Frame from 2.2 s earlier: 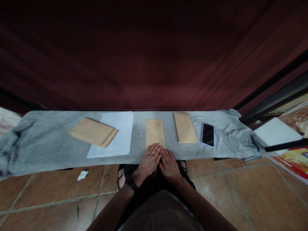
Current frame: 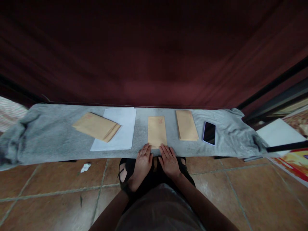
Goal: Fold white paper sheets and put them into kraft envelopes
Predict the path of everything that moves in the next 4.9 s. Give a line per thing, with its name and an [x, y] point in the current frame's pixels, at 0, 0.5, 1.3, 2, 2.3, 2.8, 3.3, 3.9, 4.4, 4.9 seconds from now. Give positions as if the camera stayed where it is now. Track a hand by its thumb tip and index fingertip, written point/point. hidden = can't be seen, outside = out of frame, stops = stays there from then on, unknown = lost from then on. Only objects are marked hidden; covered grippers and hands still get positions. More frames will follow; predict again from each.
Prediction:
kraft envelope: [157, 132] [157, 130] [161, 134] [184, 122] [186, 126] stops
white paper sheet: [121, 130] [121, 130] [121, 130] [121, 130] [121, 130] [121, 130] [121, 130] [120, 129] [141, 137] [156, 131]
left hand: [151, 154]/[152, 145] [152, 145]/[151, 138] [166, 152]/[162, 147] [165, 150]/[164, 147] [162, 153]/[161, 150] [161, 154]/[161, 152] [132, 146]/[127, 140] [127, 147]/[129, 144] [160, 155]/[163, 149] [154, 154]/[155, 148]
right hand: [160, 158]/[159, 147] [159, 154]/[158, 145] [167, 148]/[167, 148] [187, 136]/[189, 140] [190, 136]/[193, 141] [191, 135]/[188, 140] [179, 146]/[177, 145] [179, 146]/[177, 145] [169, 142]/[167, 142] unknown

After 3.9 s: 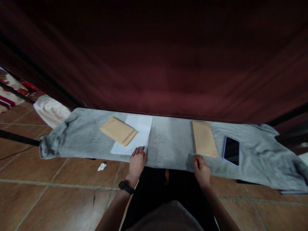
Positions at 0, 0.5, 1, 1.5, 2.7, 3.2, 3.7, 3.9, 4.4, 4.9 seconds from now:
white paper sheet: [138, 135] [157, 146] [172, 141] [171, 140] stops
left hand: [143, 153]/[145, 151] [174, 167]/[178, 161] [168, 164]/[170, 158] [167, 161]/[170, 153] [172, 153]/[172, 143] [165, 150]/[161, 140] [170, 135]/[169, 128] [166, 134]/[162, 127] [171, 127]/[169, 121] [167, 137]/[166, 129]
right hand: [196, 160]/[192, 159] [185, 154]/[183, 154] unknown

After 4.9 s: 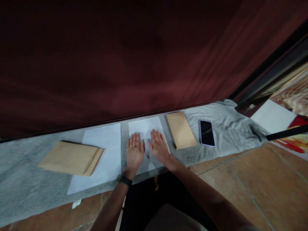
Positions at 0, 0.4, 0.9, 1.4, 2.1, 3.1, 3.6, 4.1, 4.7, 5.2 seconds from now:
left hand: [142, 144]/[139, 134] [137, 169]/[133, 157] [151, 179]/[150, 166] [156, 180]/[156, 167] [161, 161]/[161, 151] [146, 165]/[144, 153] [145, 164]/[144, 153] [146, 164]/[144, 153] [145, 164]/[144, 153] [146, 173]/[145, 159]
right hand: [149, 142]/[151, 132] [161, 165]/[163, 152] [164, 174]/[163, 161] [161, 177]/[159, 164] [164, 168]/[162, 157] [154, 153]/[150, 144] [147, 135]/[145, 127] [136, 131]/[133, 125] [154, 143]/[154, 133] [161, 168]/[158, 157]

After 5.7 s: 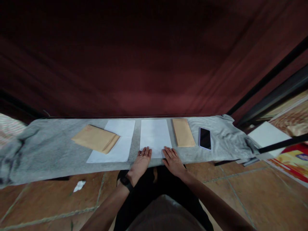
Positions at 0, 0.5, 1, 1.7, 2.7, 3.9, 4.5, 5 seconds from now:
white paper sheet: [155, 137] [154, 147] [154, 148] [153, 147] [154, 142] stops
left hand: [145, 158]/[152, 151] [137, 170]/[145, 163] [141, 162]/[143, 162] [139, 156]/[139, 159] [140, 143]/[139, 145] [141, 140]/[138, 141] [151, 142]/[151, 136] [150, 145]/[148, 137]
right hand: [164, 160]/[162, 151] [172, 165]/[164, 162] [171, 161]/[166, 160] [170, 152]/[168, 153] [167, 140]/[169, 143] [156, 144]/[158, 136] stops

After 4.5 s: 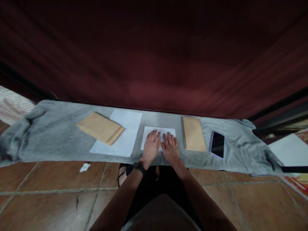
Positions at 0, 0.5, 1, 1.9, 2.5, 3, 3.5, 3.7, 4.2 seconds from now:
left hand: [158, 140]/[157, 133] [156, 142]/[154, 133] [155, 143]/[154, 134] [152, 138]/[149, 130] [146, 145]/[143, 137] [145, 145]/[143, 136] [145, 149]/[144, 139] [145, 150]/[144, 140] [144, 148]/[142, 137]
right hand: [163, 144]/[165, 135] [163, 142]/[164, 134] [160, 138]/[162, 130] [165, 138]/[168, 130] [162, 141]/[165, 132] [161, 150]/[163, 142] [165, 154]/[166, 145] [164, 153]/[165, 144] [160, 150]/[162, 141]

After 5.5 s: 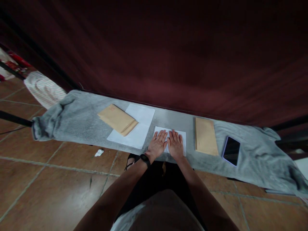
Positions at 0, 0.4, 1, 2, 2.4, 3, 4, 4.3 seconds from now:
white paper sheet: [169, 141] [169, 141] [169, 141] [169, 141] [169, 141] [169, 141] [172, 133] [174, 133]
left hand: [166, 142]/[167, 134] [166, 142]/[167, 134] [164, 141]/[161, 131] [162, 140]/[159, 130] [162, 140]/[159, 131] [158, 147]/[156, 138] [162, 141]/[167, 131] [164, 143]/[163, 139]
right hand: [169, 139]/[170, 132] [171, 140]/[173, 132] [177, 142]/[182, 134] [176, 143]/[181, 135] [171, 147]/[176, 138] [180, 155]/[185, 146] [179, 143]/[174, 136] [183, 139]/[181, 136]

